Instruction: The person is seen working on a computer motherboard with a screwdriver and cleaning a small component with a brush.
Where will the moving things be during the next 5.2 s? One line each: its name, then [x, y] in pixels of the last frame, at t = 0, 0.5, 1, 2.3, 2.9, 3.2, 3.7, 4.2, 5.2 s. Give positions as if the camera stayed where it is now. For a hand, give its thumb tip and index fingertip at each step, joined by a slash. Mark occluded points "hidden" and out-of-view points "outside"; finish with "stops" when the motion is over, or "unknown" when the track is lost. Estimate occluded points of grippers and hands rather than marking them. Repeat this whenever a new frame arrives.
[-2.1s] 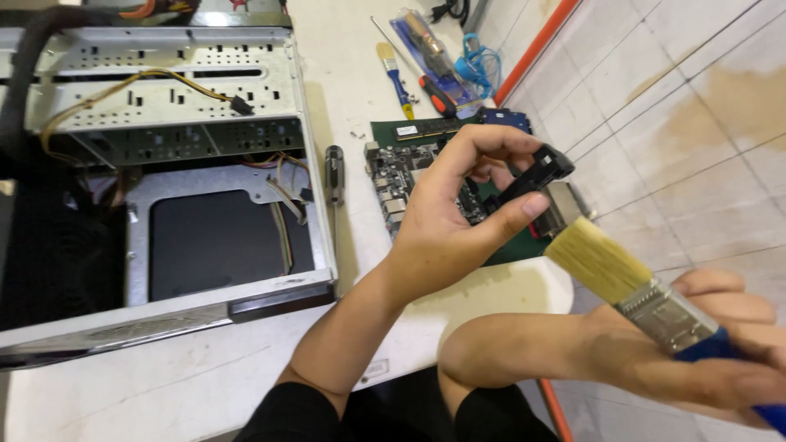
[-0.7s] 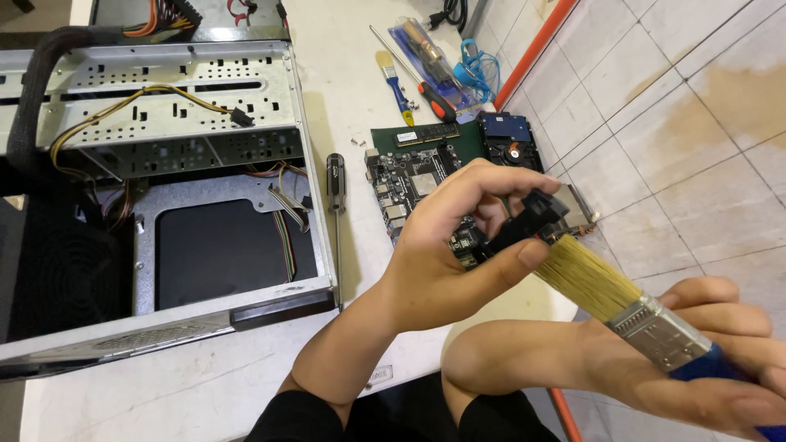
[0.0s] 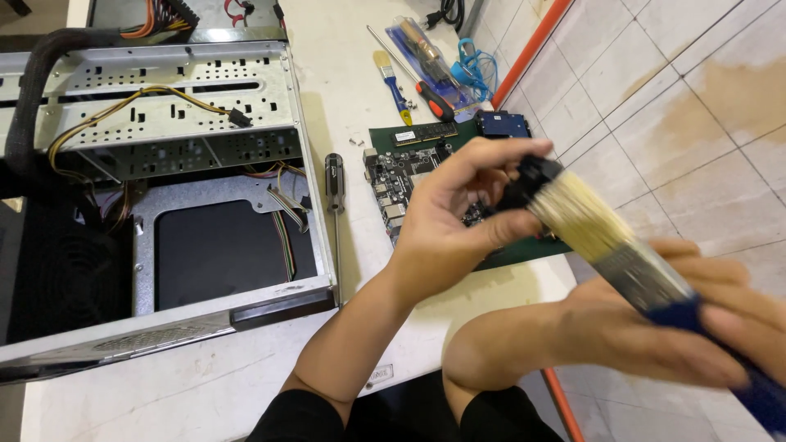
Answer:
large paintbrush with blue and yellow handle: [673, 309] [637, 271] [607, 275] [598, 267] [627, 278] [601, 262] [617, 238] [611, 251] [641, 259]
small black cooling fan: [521, 190] [497, 150] [490, 151] [452, 155] [464, 156] [462, 140] [480, 158] [479, 157] [481, 166]
left hand: [542, 224]/[544, 153] [495, 172]/[492, 123] [490, 174]/[490, 125] [443, 146]/[485, 131] [448, 155]/[473, 132] [445, 150]/[464, 123] [462, 158]/[483, 134] [462, 159]/[488, 141] [468, 162]/[494, 140]
right hand: [751, 382]/[717, 323] [696, 323]/[687, 281] [651, 285]/[631, 267] [606, 260]/[585, 246] [639, 304]/[606, 254] [582, 243]/[557, 230] [575, 215]/[541, 221] [644, 256]/[609, 229] [710, 286]/[664, 242]

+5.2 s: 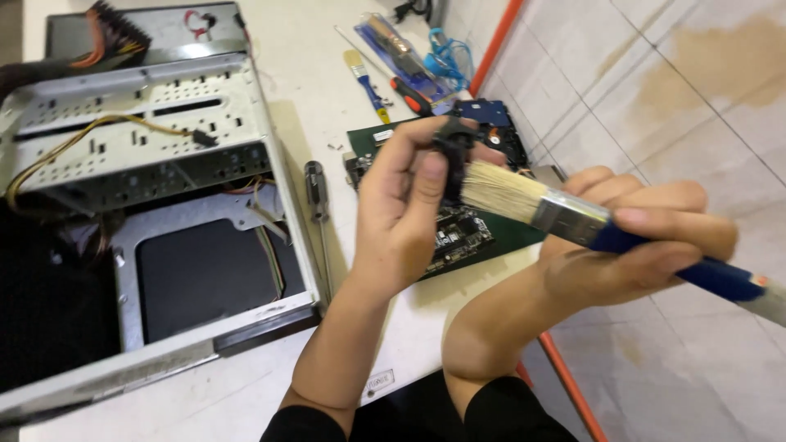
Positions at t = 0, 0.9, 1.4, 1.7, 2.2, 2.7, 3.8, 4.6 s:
large paintbrush with blue and yellow handle: [620, 238] [613, 255] [625, 249] [629, 246] [615, 244] [641, 235] [607, 237] [594, 228]
small black cooling fan: [452, 160] [463, 166] [455, 164] [466, 166] [466, 161] [474, 169] [457, 155] [436, 146]
left hand: [436, 157]/[463, 131] [451, 166]/[480, 141] [444, 163]/[475, 143] [453, 162]/[487, 144] [451, 158]/[483, 141] [456, 160]/[482, 138] [443, 155]/[470, 138] [428, 147]/[456, 124]
right hand: [689, 260]/[643, 218] [673, 261]/[629, 232] [673, 264]/[628, 229] [701, 270]/[655, 227] [672, 251]/[630, 225] [714, 267]/[662, 223] [660, 239]/[616, 215] [642, 257]/[622, 211]

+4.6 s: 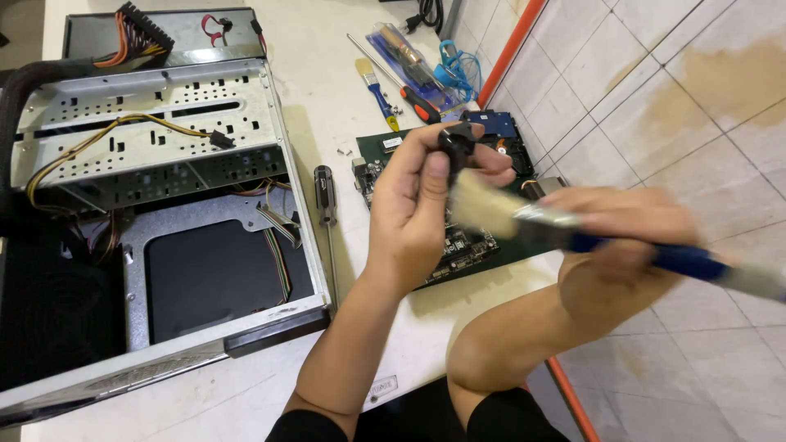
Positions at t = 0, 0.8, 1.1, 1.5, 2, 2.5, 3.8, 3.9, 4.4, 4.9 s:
large paintbrush with blue and yellow handle: [608, 242] [658, 218] [600, 212] [577, 212] [612, 220] [592, 206] [636, 224] [649, 231] [583, 232] [589, 218]
small black cooling fan: [454, 157] [459, 148] [429, 141] [419, 136] [440, 140] [441, 134] [458, 140] [460, 146] [438, 131] [449, 135]
left hand: [447, 158]/[473, 136] [445, 151]/[464, 125] [410, 139]/[435, 117] [397, 139]/[426, 112] [425, 140]/[449, 115] [428, 136]/[454, 113] [468, 159]/[453, 112] [470, 165]/[449, 115] [448, 153]/[423, 112] [453, 159]/[434, 124]
right hand: [657, 271]/[635, 226] [717, 243]/[686, 202] [621, 219]/[598, 195] [611, 212]/[588, 191] [636, 229]/[611, 202] [625, 231]/[594, 202] [642, 221]/[616, 205] [660, 253]/[645, 213] [615, 267]/[630, 218] [633, 232]/[618, 196]

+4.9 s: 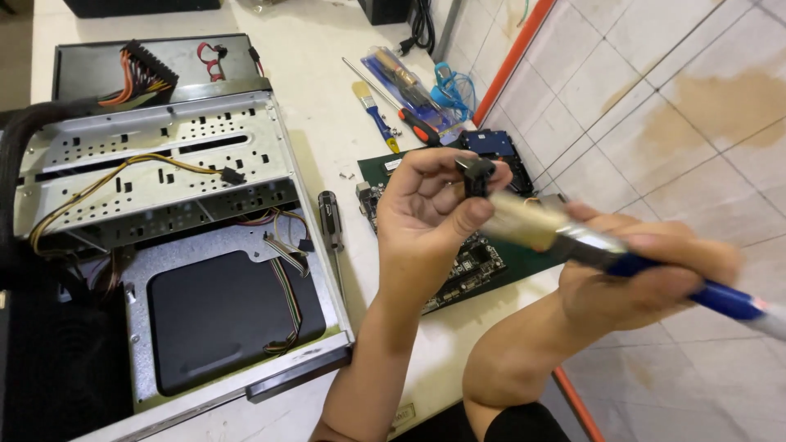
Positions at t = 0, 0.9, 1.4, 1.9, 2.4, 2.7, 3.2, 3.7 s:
large paintbrush with blue and yellow handle: [632, 266] [663, 233] [627, 235] [659, 245] [658, 239] [619, 236] [442, 353] [435, 361]
small black cooling fan: [475, 178] [458, 159] [444, 151] [433, 159] [414, 159] [407, 180] outside [505, 385]
left hand: [483, 203]/[458, 166] [461, 176]/[437, 150] [450, 165]/[439, 139] [423, 160]/[446, 126] [396, 156]/[398, 112] [390, 182]/[373, 131] outside [491, 404]/[508, 353]
right hand: [675, 278]/[648, 235] [636, 241]/[614, 207] [597, 212]/[568, 201] [553, 202]/[532, 205] [555, 203]/[542, 220] [573, 212]/[567, 194] [386, 323]/[395, 306] [390, 333]/[403, 307]

